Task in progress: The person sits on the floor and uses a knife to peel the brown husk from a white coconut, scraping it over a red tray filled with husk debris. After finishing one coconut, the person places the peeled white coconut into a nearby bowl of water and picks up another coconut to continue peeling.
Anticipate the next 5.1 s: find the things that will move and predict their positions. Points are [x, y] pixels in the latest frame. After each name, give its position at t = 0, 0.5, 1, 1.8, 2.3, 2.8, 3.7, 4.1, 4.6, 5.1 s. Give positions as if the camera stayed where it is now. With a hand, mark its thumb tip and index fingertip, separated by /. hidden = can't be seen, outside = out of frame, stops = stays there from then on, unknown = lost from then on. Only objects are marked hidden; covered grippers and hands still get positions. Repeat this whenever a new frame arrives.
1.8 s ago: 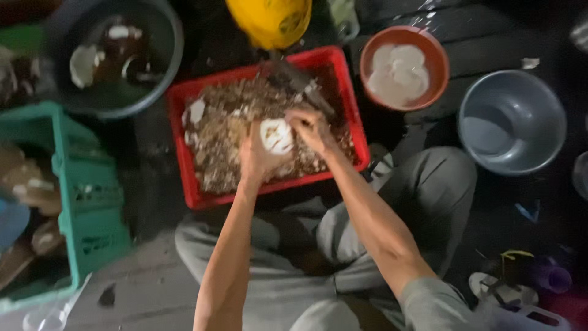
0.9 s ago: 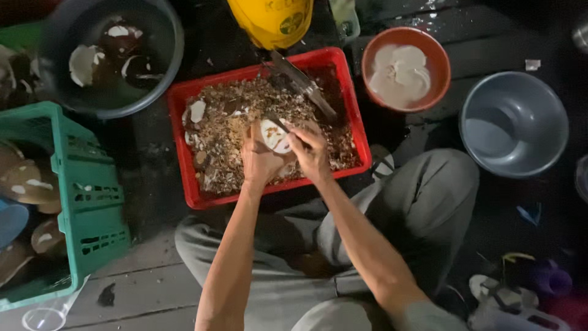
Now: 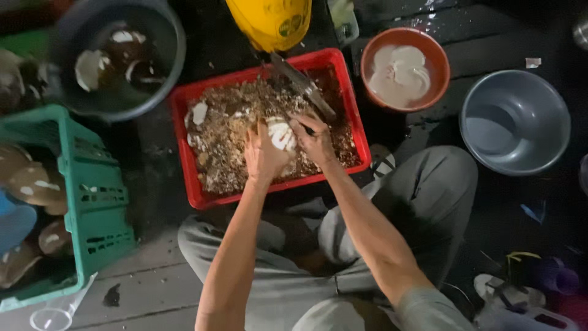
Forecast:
white partly peeled coconut: [279, 136] [279, 137] [280, 145] [271, 134] [278, 130] [276, 132] [278, 152] [277, 142] stops
small dark paring knife: [297, 122] [301, 126] [299, 116] [266, 123] [296, 120] [296, 126] [305, 126] [313, 118] [285, 122] [281, 127]
left hand: [291, 145]/[260, 117] [299, 154]/[254, 110] [293, 167]/[258, 114] [290, 151]/[262, 124] [294, 156]/[265, 120] [292, 156]/[257, 116] [286, 172]/[272, 116] [293, 161]/[266, 121] [289, 166]/[269, 124] [294, 161]/[271, 123]
right hand: [288, 125]/[286, 118] [296, 131]/[292, 124] [304, 129]/[299, 125] [281, 137]/[280, 130] [295, 135]/[293, 126] [291, 135]/[289, 127] [309, 134]/[306, 130] [313, 131]/[309, 130] [289, 125]/[286, 121] [292, 131]/[288, 124]

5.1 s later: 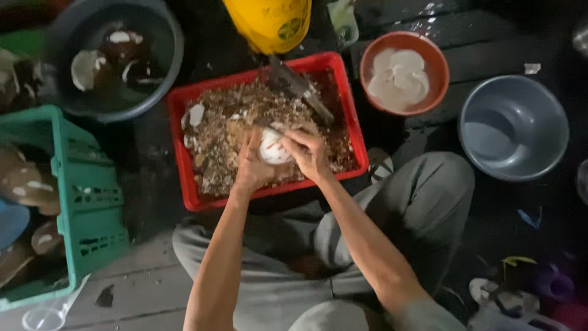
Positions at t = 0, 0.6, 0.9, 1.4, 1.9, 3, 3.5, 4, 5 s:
small dark paring knife: [276, 131] [276, 120] [288, 121] [291, 121] [272, 134] [255, 141] [262, 124] [287, 127] [268, 122]
left hand: [289, 165]/[266, 127] [289, 154]/[254, 128] [288, 152]/[259, 125] [290, 163]/[266, 129] [287, 160]/[262, 129] [294, 167]/[273, 126] [288, 157]/[267, 125] [289, 156]/[261, 122] [285, 159]/[261, 132]
right hand: [287, 134]/[283, 128] [279, 134]/[278, 127] [285, 129]/[282, 125] [288, 131]/[279, 125] [281, 139]/[282, 133] [271, 146]/[272, 141] [268, 135]/[267, 134] [286, 135]/[284, 128] [274, 128]/[272, 122]

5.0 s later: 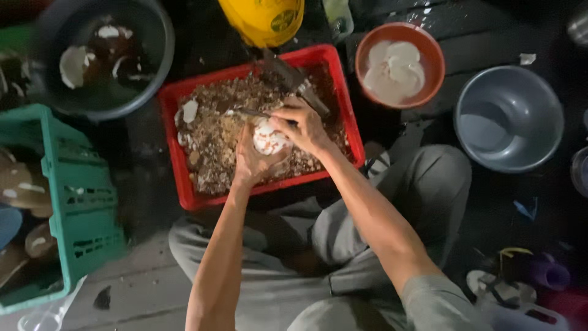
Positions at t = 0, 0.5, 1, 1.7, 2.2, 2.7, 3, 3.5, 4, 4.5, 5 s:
small dark paring knife: [264, 115] [303, 106] [245, 131] [279, 114] [265, 115] [252, 118] [261, 113] [277, 118] [262, 130] [288, 122] [275, 111]
left hand: [282, 152]/[257, 125] [282, 165]/[262, 116] [285, 152]/[262, 121] [283, 159]/[256, 125] [290, 151]/[256, 123] [286, 147]/[250, 117] [287, 146]/[252, 121] [290, 155]/[250, 117] [290, 150]/[244, 117] [292, 155]/[246, 113] [288, 160]/[255, 116]
right hand: [271, 121]/[269, 115] [300, 115]/[297, 119] [260, 132]/[262, 129] [271, 127]/[269, 129] [273, 123]/[275, 121] [270, 125]/[269, 123] [274, 123]/[272, 116] [283, 124]/[280, 121] [277, 134]/[277, 125] [294, 126]/[291, 119] [273, 120]/[272, 117]

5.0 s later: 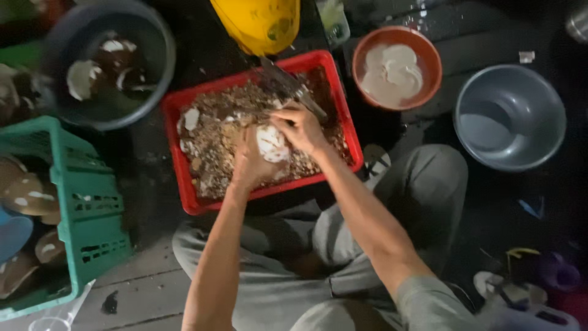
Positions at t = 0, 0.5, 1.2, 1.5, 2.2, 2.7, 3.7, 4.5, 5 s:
small dark paring knife: [273, 116] [256, 130] [282, 126] [275, 119] [272, 120] [274, 123] [250, 138] [300, 120] [307, 111]
left hand: [287, 164]/[254, 121] [288, 163]/[258, 122] [290, 161]/[252, 123] [295, 159]/[269, 129] [289, 153]/[259, 129] [291, 152]/[251, 124] [292, 156]/[261, 127] [286, 167]/[258, 117] [282, 157]/[242, 119]
right hand: [271, 125]/[270, 122] [275, 136]/[275, 134] [286, 135]/[284, 132] [267, 129]/[265, 128] [277, 129]/[276, 121] [282, 131]/[280, 121] [265, 137]/[263, 130] [299, 125]/[295, 119] [312, 116]/[309, 112]

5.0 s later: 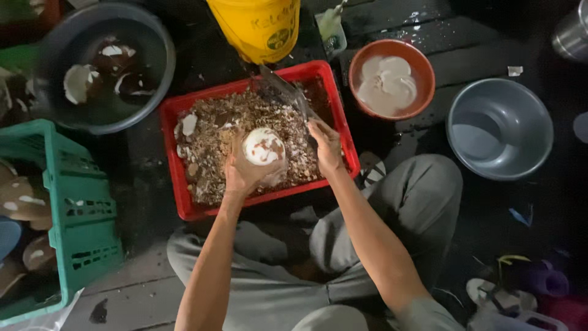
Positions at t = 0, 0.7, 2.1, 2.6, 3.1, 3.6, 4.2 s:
white partly peeled coconut: [264, 148] [269, 145] [273, 145] [276, 147] [274, 143] [268, 145] [273, 143]
small dark paring knife: [307, 118] [260, 126] [269, 122] [276, 129] [282, 124] [282, 129] [272, 123]
left hand: [281, 163]/[242, 124] [283, 157]/[247, 131] [290, 161]/[255, 127] [292, 161]/[255, 130] [288, 159]/[257, 129] [287, 163]/[244, 130] [289, 159]/[252, 127]
right hand: [311, 123]/[308, 119] [267, 134]/[268, 133] [269, 132]/[266, 130] [276, 138]/[275, 136] [280, 133]/[277, 126] [287, 137]/[284, 131] [272, 133]/[270, 130]

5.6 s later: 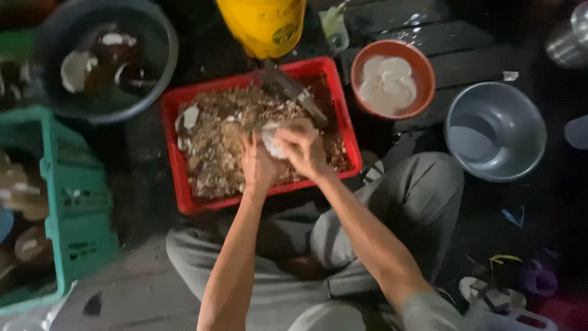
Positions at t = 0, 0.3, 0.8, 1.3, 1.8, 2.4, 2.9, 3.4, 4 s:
white partly peeled coconut: [275, 141] [278, 136] [278, 142] [271, 142] [273, 137] [272, 147] [271, 141] [269, 147] [266, 150]
small dark paring knife: [269, 130] [287, 124] [293, 136] [289, 138] [307, 123] [317, 105] hidden hidden hidden
large cleaver with wooden handle: [295, 92] [295, 92] [295, 92] [295, 92] [295, 92] [295, 92] [290, 96] [285, 145] [272, 158]
left hand: [292, 153]/[258, 123] [293, 155]/[255, 121] [293, 164]/[256, 124] [291, 153]/[246, 117] [294, 160]/[250, 117] [288, 159]/[244, 121] [286, 157]/[253, 132] [274, 160]/[249, 130] [235, 148]/[224, 133]
right hand: [282, 132]/[280, 129] [289, 129]/[287, 126] [296, 141]/[295, 136] [290, 137]/[286, 133] [311, 131]/[311, 131] [319, 116]/[321, 103] [317, 127]/[314, 125] [313, 170]/[311, 149] [305, 184]/[301, 161]

